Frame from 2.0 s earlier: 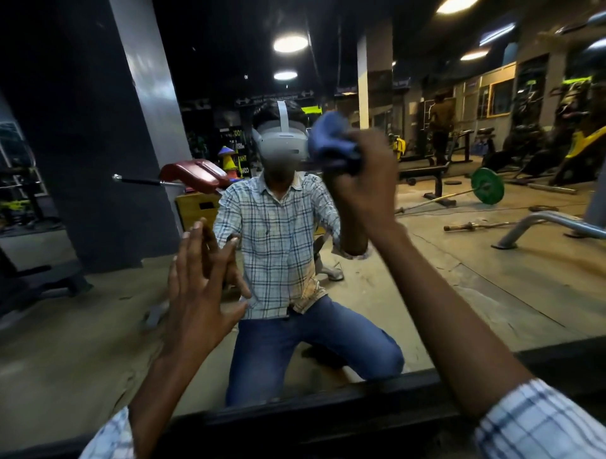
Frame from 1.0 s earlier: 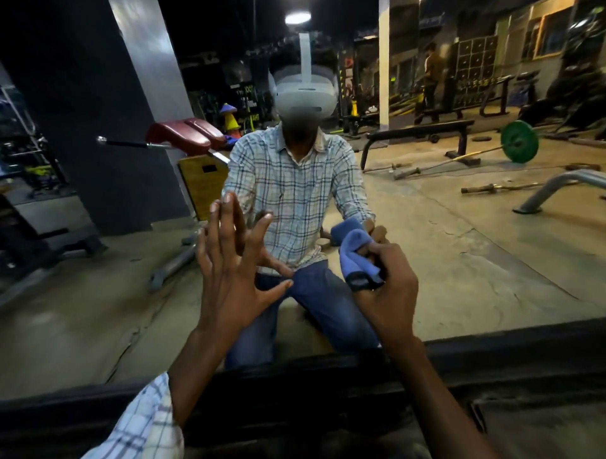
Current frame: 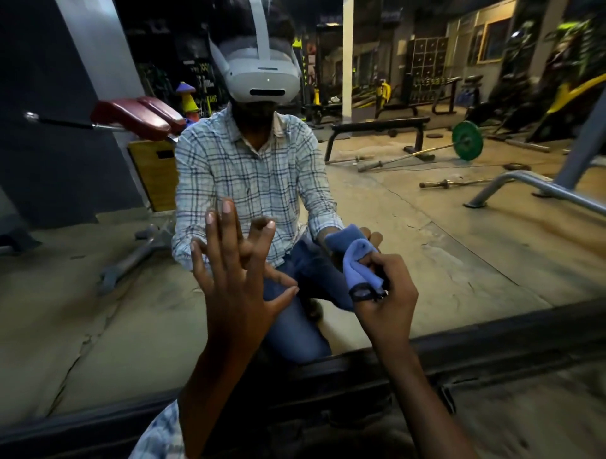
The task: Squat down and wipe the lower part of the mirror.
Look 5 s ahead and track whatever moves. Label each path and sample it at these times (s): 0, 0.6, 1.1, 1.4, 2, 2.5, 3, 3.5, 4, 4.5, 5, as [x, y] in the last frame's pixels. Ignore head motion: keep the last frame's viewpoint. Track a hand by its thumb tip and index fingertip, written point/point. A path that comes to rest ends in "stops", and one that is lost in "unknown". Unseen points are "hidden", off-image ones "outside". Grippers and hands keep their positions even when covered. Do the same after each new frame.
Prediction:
blue cleaning cloth: [362, 269] [416, 190] [411, 166] [502, 135] [425, 260] [495, 237] [484, 240] [483, 240] [486, 241] [496, 232] outside
left hand: [298, 282]/[263, 221] [295, 284]/[263, 220] [296, 285]/[265, 218] [296, 287]/[265, 217] [328, 288]/[314, 221] [447, 263]/[442, 198] [442, 258]/[428, 199] [439, 259]/[436, 198] [442, 258]/[435, 200] [437, 261]/[438, 199] [438, 264]/[438, 201]
right hand: [359, 273]/[364, 267] [409, 200]/[422, 181] [407, 184]/[416, 159] [491, 152]/[509, 130] [432, 273]/[427, 250] [490, 251]/[498, 232] [477, 247]/[492, 233] [479, 252]/[491, 234] [485, 254]/[497, 235] [497, 244]/[503, 226] outside

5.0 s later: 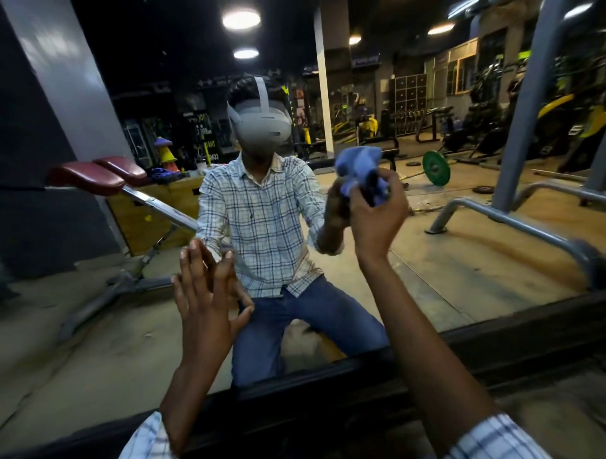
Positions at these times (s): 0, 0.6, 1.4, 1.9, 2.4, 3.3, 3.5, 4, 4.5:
blue cleaning cloth: [363, 174] [384, 262] [381, 268] [379, 271] [380, 269] [399, 251] [479, 147] [502, 174] [546, 148]
left hand: [249, 306]/[225, 253] [273, 300]/[243, 247] [356, 279]/[326, 236] [354, 280]/[330, 237] [356, 280]/[331, 237] [355, 280]/[330, 237] [355, 283]/[330, 235] [417, 268]/[416, 216] [445, 258]/[434, 206]
right hand: [349, 187]/[366, 175] [378, 279]/[386, 263] [378, 272]/[382, 266] [378, 277]/[382, 267] [379, 275]/[380, 266] [408, 262]/[400, 242] [469, 162]/[486, 145] [498, 189]/[509, 166] [536, 163]/[549, 142]

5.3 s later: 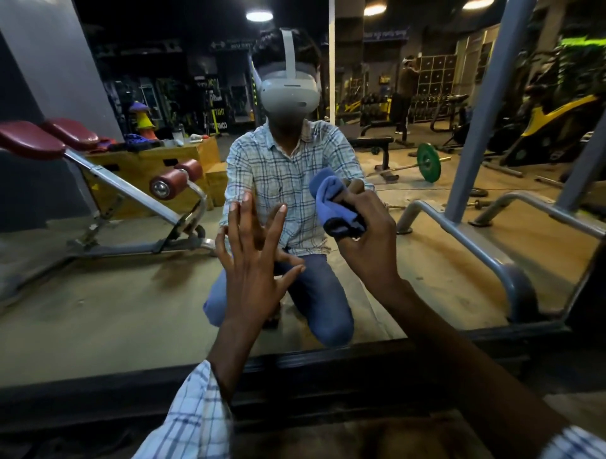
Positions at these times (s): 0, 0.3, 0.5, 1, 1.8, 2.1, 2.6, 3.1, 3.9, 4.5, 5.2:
blue cleaning cloth: [337, 206] [336, 207] [336, 207] [322, 259] [449, 169] [445, 205] [510, 171] [574, 169] [557, 219] [581, 246] [511, 262]
left hand: [301, 260]/[276, 206] [299, 261]/[275, 208] [299, 261]/[275, 209] [302, 262]/[276, 209] [322, 262]/[311, 213] [378, 255]/[379, 203] [428, 252]/[432, 194] [433, 254]/[441, 196] [467, 257]/[492, 195] [469, 255]/[491, 195] [472, 257]/[493, 197]
right hand: [338, 222]/[338, 197] [339, 229]/[337, 199] [338, 226]/[338, 200] [324, 270]/[323, 249] [443, 186]/[459, 165] [448, 218]/[450, 191] [493, 191]/[514, 163] [558, 182]/[581, 162] [560, 241]/[572, 207] [572, 261]/[592, 241] [508, 277]/[513, 260]

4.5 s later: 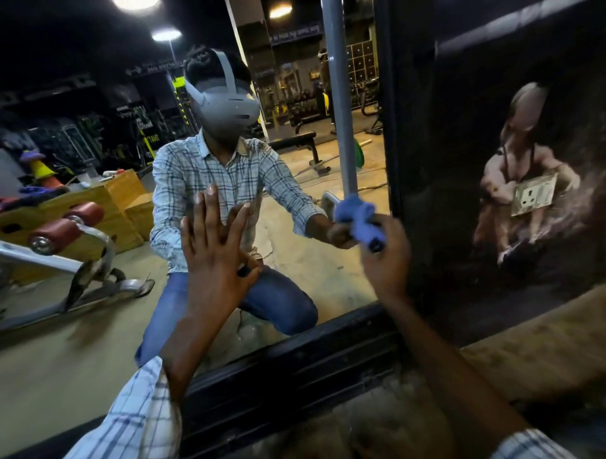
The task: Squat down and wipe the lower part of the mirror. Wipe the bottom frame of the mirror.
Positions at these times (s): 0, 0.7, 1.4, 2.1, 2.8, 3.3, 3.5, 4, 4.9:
blue cleaning cloth: [364, 225] [300, 258] [350, 354] [345, 374] [361, 392] [363, 388] [357, 390] [351, 393] [350, 371]
left hand: [255, 263]/[238, 203] [257, 264]/[239, 204] [348, 379]/[343, 350] [337, 376]/[342, 371] [325, 389]/[315, 354] [326, 385]/[326, 364] [332, 389]/[337, 367] [330, 388]/[328, 371] [310, 372]/[292, 335]
right hand: [361, 242]/[370, 219] [301, 274]/[298, 256] [366, 375]/[356, 360] [361, 382]/[358, 368] [381, 379]/[384, 369] [367, 376]/[369, 368] [363, 381]/[359, 374] [348, 385]/[355, 376] [349, 374]/[355, 360]

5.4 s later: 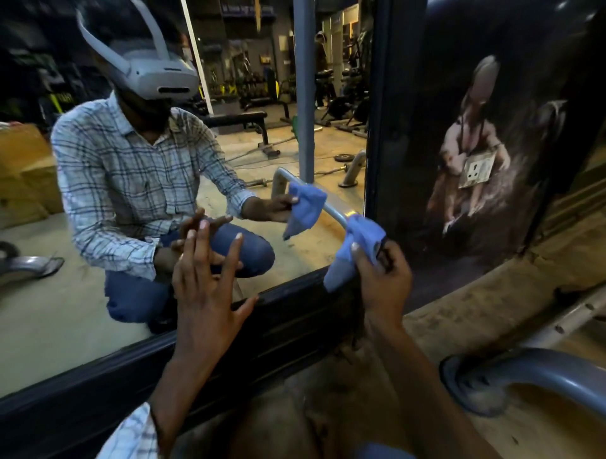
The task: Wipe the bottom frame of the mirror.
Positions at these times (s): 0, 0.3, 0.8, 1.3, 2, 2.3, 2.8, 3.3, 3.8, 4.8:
blue cleaning cloth: [358, 248] [377, 185] [336, 164] [341, 164] [324, 175] [316, 194] [354, 243] [289, 218] [199, 237] [189, 257]
left hand: [253, 294]/[231, 233] [241, 283]/[214, 219] [232, 255]/[211, 182] [183, 272]/[140, 183] [195, 268]/[155, 185] [192, 268]/[155, 186] [192, 268]/[156, 188] [188, 272]/[153, 192] [148, 289]/[115, 224] [77, 347]/[23, 287]
right hand: [356, 248]/[364, 256] [368, 187]/[380, 187] [328, 171]/[339, 162] [335, 174]/[340, 156] [318, 178]/[332, 165] [314, 200]/[322, 184] [347, 249]/[357, 240] [279, 225]/[291, 212] [203, 257]/[193, 231] [184, 265]/[193, 253]

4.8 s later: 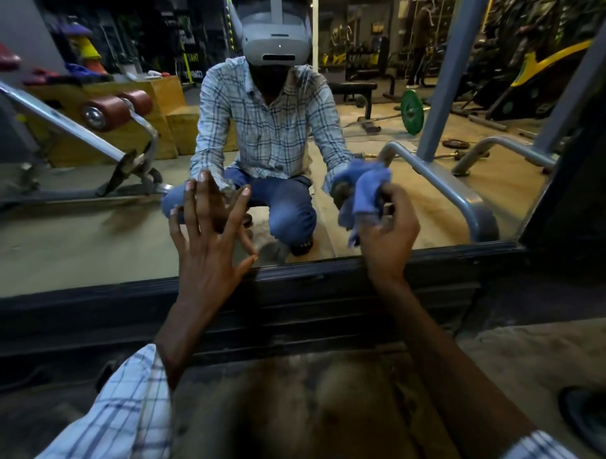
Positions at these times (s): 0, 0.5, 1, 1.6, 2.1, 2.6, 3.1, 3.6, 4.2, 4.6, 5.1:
blue cleaning cloth: [367, 195] [315, 153] [257, 128] [157, 151] [86, 65] [81, 264] [74, 264] [75, 266] [87, 271] [66, 194] outside
left hand: [255, 251]/[241, 189] [196, 262]/[164, 195] [174, 272]/[135, 204] [122, 287]/[72, 217] [54, 276]/outside [32, 285]/outside [27, 275]/outside [34, 286]/outside [30, 286]/outside [11, 287]/outside outside
right hand: [361, 202]/[372, 192] [307, 169]/[319, 147] [257, 147]/[262, 123] [170, 172]/[161, 145] [92, 83]/[92, 60] [85, 277]/[81, 260] [74, 271]/[75, 261] [77, 274]/[81, 268] [90, 284]/[83, 271] [75, 198]/[75, 192] outside

